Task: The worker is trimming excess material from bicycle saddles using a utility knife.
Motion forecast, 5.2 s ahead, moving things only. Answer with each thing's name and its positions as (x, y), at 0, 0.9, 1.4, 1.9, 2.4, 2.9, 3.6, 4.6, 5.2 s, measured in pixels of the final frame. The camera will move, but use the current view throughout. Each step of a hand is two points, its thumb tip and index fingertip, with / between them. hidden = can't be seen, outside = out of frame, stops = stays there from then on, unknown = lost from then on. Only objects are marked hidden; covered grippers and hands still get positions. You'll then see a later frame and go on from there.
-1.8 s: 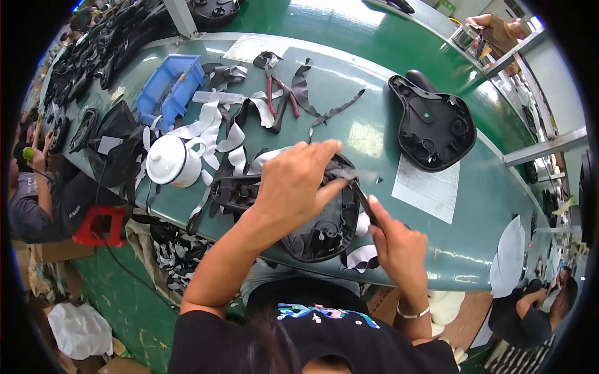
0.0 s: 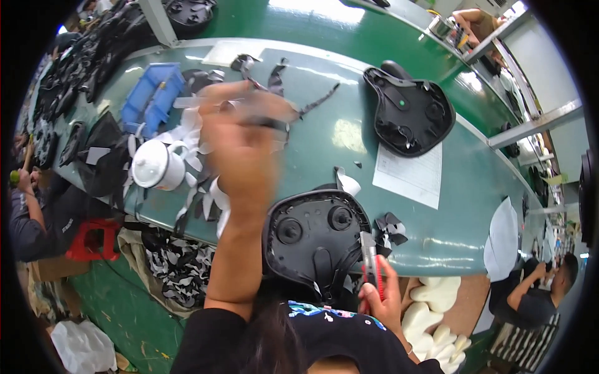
red utility knife: (371, 265) (408, 150) (380, 223) (349, 216) (347, 168) (343, 182) (341, 205) (353, 187) (368, 224)
black bicycle saddle: (410, 112) (402, 107) (283, 201) (275, 193) (260, 220) (276, 218) (268, 199) (223, 223) (306, 239)
black and white trim strip: (262, 122) (262, 261) hidden hidden hidden hidden hidden hidden hidden
black and white trim strip: hidden hidden hidden hidden hidden (324, 199) (282, 149) (239, 200) (341, 197)
left hand: (261, 142)/(254, 127) (273, 234)/(279, 234) (275, 158)/(272, 157) (280, 155)/(275, 157) (252, 183)/(242, 172) (326, 192)/(314, 191) (311, 156)/(314, 168) (230, 182)/(268, 205) (355, 185)/(352, 195)
right hand: (368, 284)/(379, 258) (397, 156)/(403, 151) (365, 244)/(370, 220) (355, 240)/(355, 206) (328, 193)/(361, 153) (338, 207)/(350, 165) (346, 234)/(351, 199) (369, 200)/(344, 182) (382, 249)/(375, 220)

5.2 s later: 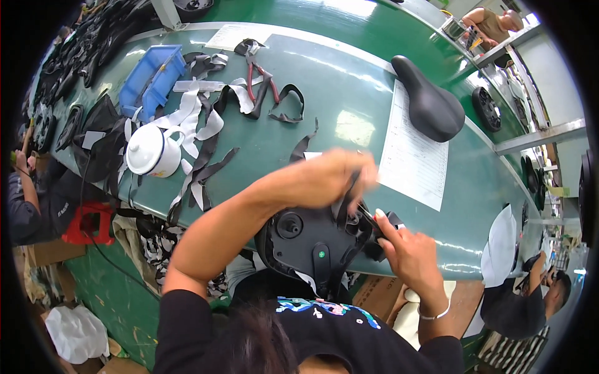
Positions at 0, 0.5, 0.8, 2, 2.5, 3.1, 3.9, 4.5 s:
red utility knife: (373, 220) (405, 253) (418, 241) (379, 213) (372, 200) (341, 164) (368, 203) (363, 211)
black bicycle saddle: (316, 241) (310, 227) (333, 89) outside stops
black bicycle saddle: (431, 106) (431, 106) (431, 106) (292, 188) (289, 177) (277, 203) (295, 213) (282, 208)
black and white trim strip: (349, 192) (255, 137) hidden hidden hidden hidden hidden hidden
left hand: (365, 180)/(361, 190) (313, 180)/(298, 162) (288, 87)/(288, 107) (283, 140)/(282, 136) (293, 134)/(288, 131) (253, 175)/(242, 158) (328, 203)/(314, 204) (334, 177)/(321, 174)
right hand: (385, 246)/(380, 217) (391, 256)/(397, 243) (410, 241)/(416, 228) (358, 244)/(359, 215) (376, 219)/(360, 194) (334, 186)/(351, 148) (369, 222)/(361, 190) (363, 227)/(369, 193)

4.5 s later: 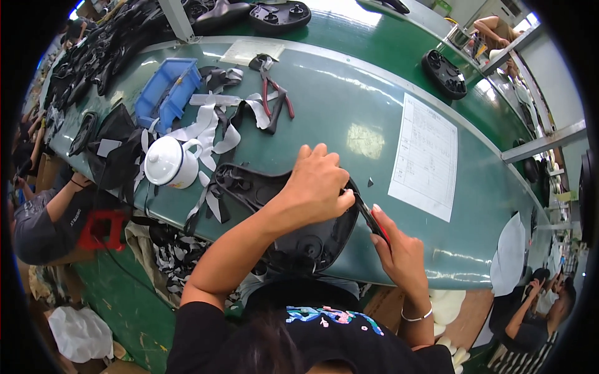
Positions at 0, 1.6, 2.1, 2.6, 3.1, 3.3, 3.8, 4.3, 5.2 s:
red utility knife: (373, 223) (368, 209) (371, 212) (369, 267) (425, 232) (429, 199) (390, 60) (394, 193) (373, 249)
black bicycle saddle: (295, 220) (305, 241) (308, 243) (317, 249) (315, 117) (305, 27) stops
black bicycle saddle: (445, 74) (445, 74) (445, 74) (445, 74) (445, 74) (445, 74) (381, 29) (344, 139) (307, 204)
black and white trim strip: hidden (216, 240) (330, 190) (207, 145) hidden hidden hidden hidden hidden
left hand: (345, 190)/(332, 188) (205, 193)/(223, 196) (321, 196)/(318, 186) (135, 124)/(158, 144) (281, 126)/(292, 133) (347, 218)/(352, 210) (350, 163)/(343, 166) (313, 121)/(323, 126) (291, 169)/(286, 159)
right hand: (373, 238)/(378, 205) (381, 228)/(359, 205) (383, 226)/(365, 197) (366, 283)/(379, 253) (415, 235)/(426, 223) (414, 196)/(429, 186) (382, 56)/(387, 54) (384, 202)/(389, 188) (366, 260)/(382, 229)

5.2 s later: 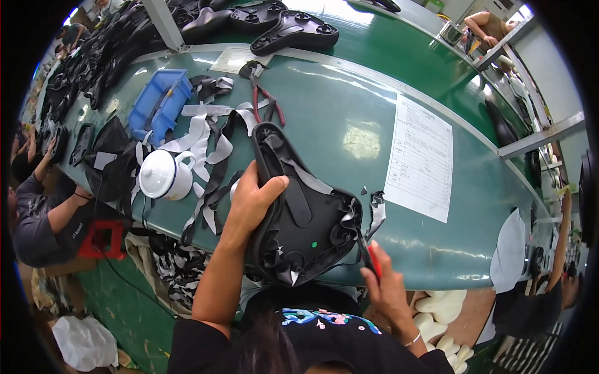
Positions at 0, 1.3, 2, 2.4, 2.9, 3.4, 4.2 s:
red utility knife: (371, 256) (367, 241) (360, 197) (381, 250) (372, 230) (380, 285) (437, 169)
black bicycle saddle: (301, 217) (298, 234) (314, 244) (299, 243) (310, 256) (390, 15) (390, 15)
black and white trim strip: hidden (299, 160) (271, 188) (133, 189) (313, 212) (156, 113) hidden
left hand: (285, 180)/(281, 169) (305, 184)/(298, 201) (277, 193)/(308, 217) (106, 170)/(136, 155) (327, 140)/(328, 162) (224, 104)/(227, 103) (360, 168)/(359, 152)
right hand: (363, 268)/(378, 237) (365, 259)/(370, 228) (375, 203)/(353, 186) (391, 267)/(381, 240) (384, 246)/(369, 220) (371, 297)/(388, 268) (428, 168)/(427, 167)

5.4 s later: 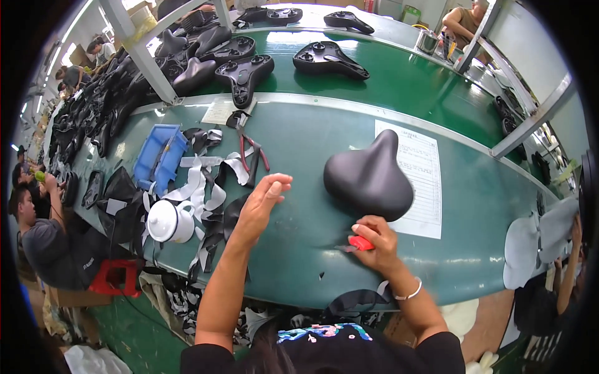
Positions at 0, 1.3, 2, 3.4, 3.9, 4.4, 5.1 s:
red utility knife: (358, 244) (297, 274) (352, 245) (357, 259) (350, 290) (338, 252) (335, 246)
black bicycle saddle: (370, 180) (272, 217) (273, 248) (281, 274) (280, 276) (270, 254) (275, 229)
black and white trim strip: hidden hidden hidden hidden (288, 245) (288, 225) (288, 201)
left hand: (277, 183)/(290, 181) (224, 216)/(250, 209) (285, 201)/(275, 197) (317, 255)/(301, 261) (265, 222)/(270, 234) (322, 232)/(314, 232) (271, 180)/(262, 184)
right hand: (352, 238)/(357, 227) (289, 287)/(285, 265) (358, 261)/(338, 240) (360, 271)/(358, 242) (358, 312)/(351, 282) (342, 264)/(335, 235) (350, 264)/(340, 238)

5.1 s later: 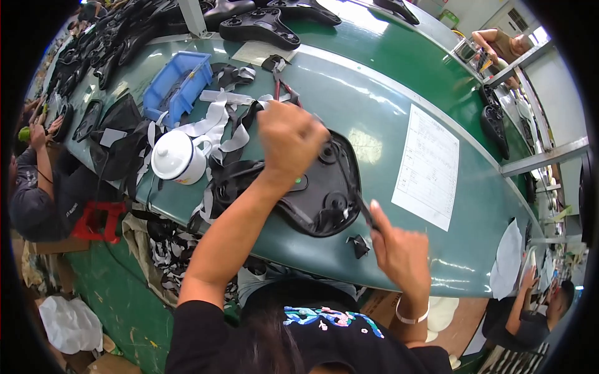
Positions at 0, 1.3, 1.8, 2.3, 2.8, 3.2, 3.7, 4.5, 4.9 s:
red utility knife: (367, 213) (380, 274) (434, 241) (470, 139) (464, 122) (415, 198) (398, 216) (423, 190) (402, 213)
black bicycle saddle: (304, 182) (329, 250) (348, 83) (335, 19) stops
black bicycle saddle: (494, 129) (494, 129) (494, 129) (494, 129) (506, 59) (372, 162) (332, 199) (310, 225) (321, 225)
black and white trim strip: (332, 154) (192, 136) (317, 88) hidden hidden hidden hidden hidden hidden
left hand: (319, 128)/(309, 129) (212, 105)/(214, 101) (324, 116)/(315, 113) (385, 156)/(378, 156) (373, 140)/(368, 147) (335, 120)/(347, 131) (346, 159)/(334, 152) (287, 208)/(266, 183) (364, 209)/(359, 199)
right hand: (377, 234)/(373, 206) (375, 293)/(390, 263) (431, 239)/(435, 231) (463, 134)/(467, 131) (459, 116)/(461, 117) (401, 204)/(405, 189) (397, 231)/(397, 199) (396, 209)/(414, 178) (391, 230)/(411, 197)

